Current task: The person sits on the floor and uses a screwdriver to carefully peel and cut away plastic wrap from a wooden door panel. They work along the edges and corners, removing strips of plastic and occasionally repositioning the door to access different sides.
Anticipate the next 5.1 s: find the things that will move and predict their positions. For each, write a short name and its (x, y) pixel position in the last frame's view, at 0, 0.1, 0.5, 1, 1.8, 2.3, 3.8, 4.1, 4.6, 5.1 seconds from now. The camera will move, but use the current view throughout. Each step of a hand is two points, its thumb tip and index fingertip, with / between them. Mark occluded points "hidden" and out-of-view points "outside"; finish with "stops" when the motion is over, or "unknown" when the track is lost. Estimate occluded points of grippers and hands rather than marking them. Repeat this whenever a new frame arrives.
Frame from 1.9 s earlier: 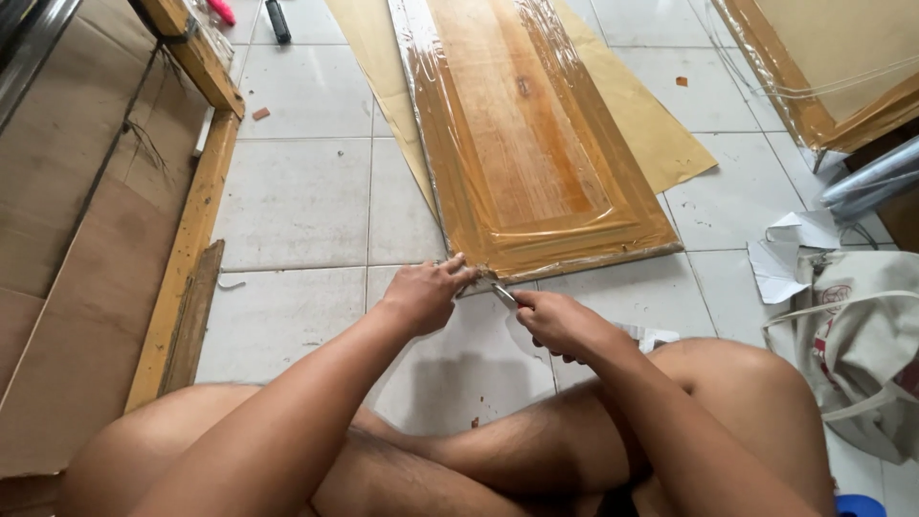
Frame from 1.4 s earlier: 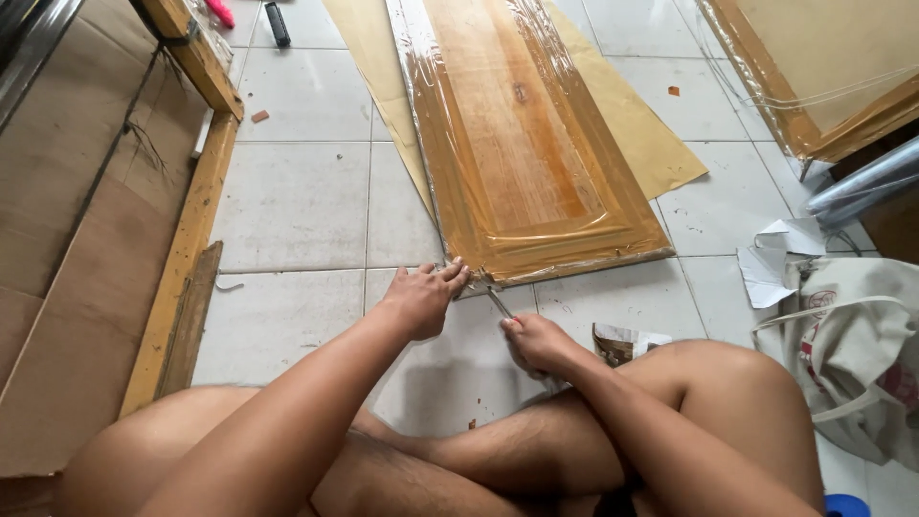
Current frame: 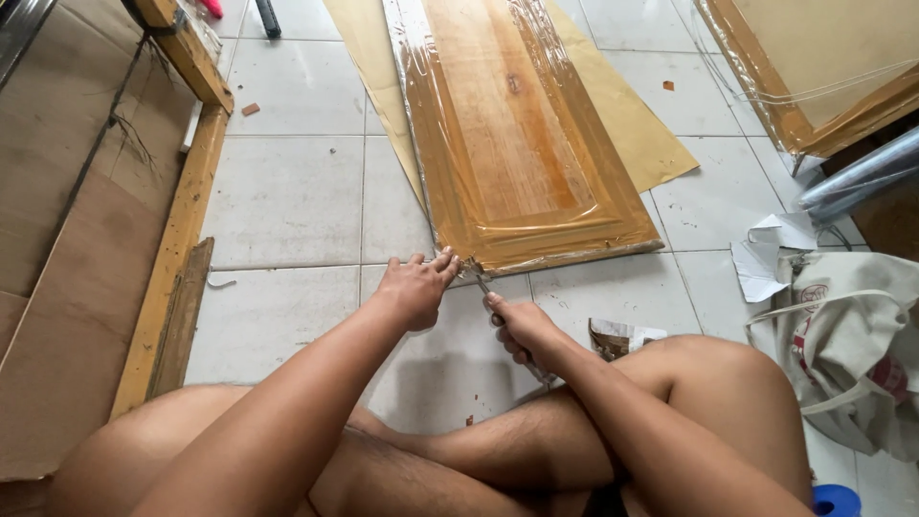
screwdriver with clear handle: (503, 319) (505, 305) (502, 299) (520, 293) (510, 278) (499, 295) (496, 293) (498, 284) (496, 265) (490, 263)
right hand: (490, 293)/(491, 323) (499, 293)/(501, 323) (491, 288)/(496, 311) (502, 286)/(517, 289) (502, 260)/(502, 285) (502, 283)/(499, 307) (490, 283)/(499, 318) (484, 266)/(497, 299) (480, 281)/(481, 271) (475, 279)/(478, 279)

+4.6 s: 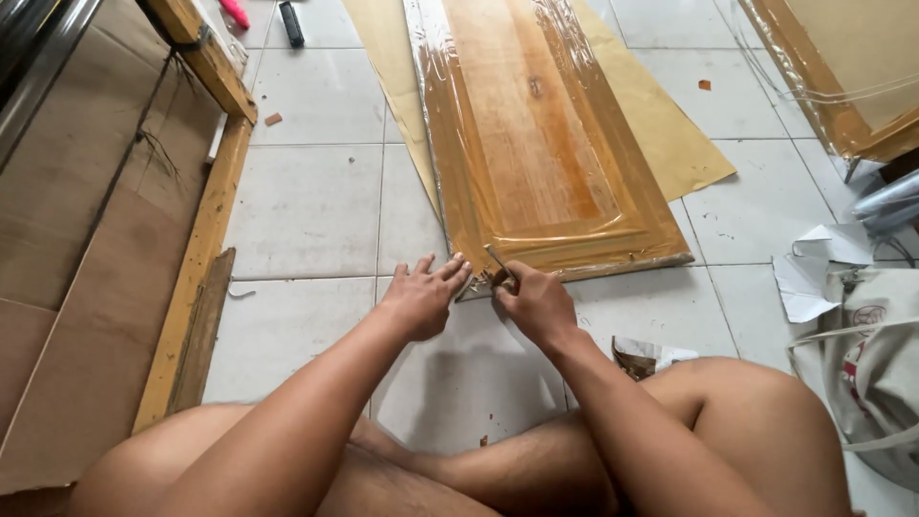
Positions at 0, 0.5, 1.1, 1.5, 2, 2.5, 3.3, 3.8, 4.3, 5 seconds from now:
screwdriver with clear handle: (513, 277) (507, 275) (510, 272) (504, 279) (502, 260) (497, 272) (505, 269) (503, 275) (501, 281) (507, 276)
right hand: (497, 294)/(497, 283) (491, 292)/(495, 291) (494, 291)/(499, 294) (490, 299)/(496, 295) (489, 272)/(494, 270) (483, 289)/(487, 285) (491, 284)/(498, 287) (493, 293)/(494, 288) stops

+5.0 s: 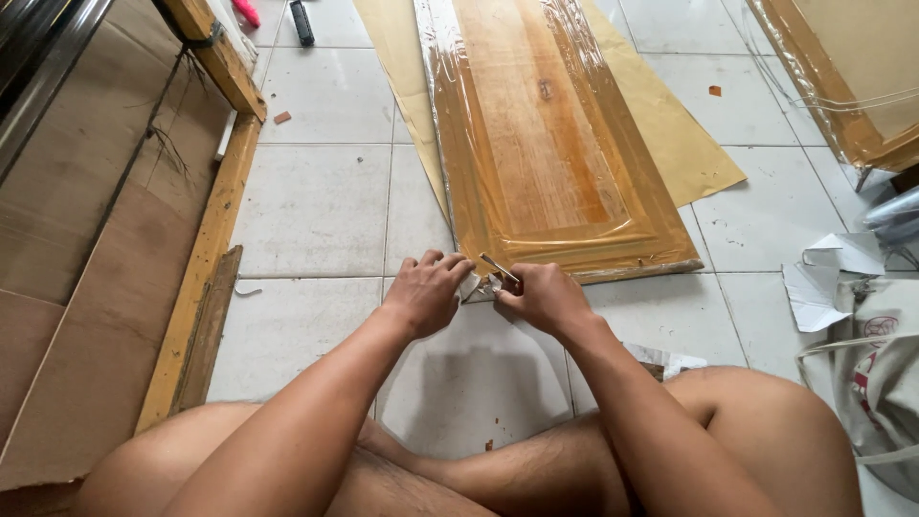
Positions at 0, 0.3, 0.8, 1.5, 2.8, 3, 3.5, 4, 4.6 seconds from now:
screwdriver with clear handle: (515, 280) (506, 286) (512, 281) (500, 288) (500, 289) (493, 286) (548, 266) (549, 316) (551, 314)
scrap of taped plastic wrap and white paper: (474, 287) (474, 287) (477, 289) (473, 289) (474, 290) (470, 289) (499, 308) (498, 306) (427, 292)
left hand: (453, 299)/(470, 271) (450, 290)/(464, 290) (449, 290)/(468, 288) (450, 291)/(465, 289) (443, 292)/(469, 291) (442, 294)/(466, 293) (484, 326)/(493, 326) (476, 316)/(482, 313) (412, 293)/(401, 291)
right hand: (502, 295)/(512, 295) (494, 292)/(504, 294) (502, 297)/(510, 298) (494, 301)/(506, 299) (497, 294)/(507, 294) (487, 290)/(498, 290) (526, 265)/(528, 280) (537, 283)/(544, 282) (539, 284)/(541, 276)

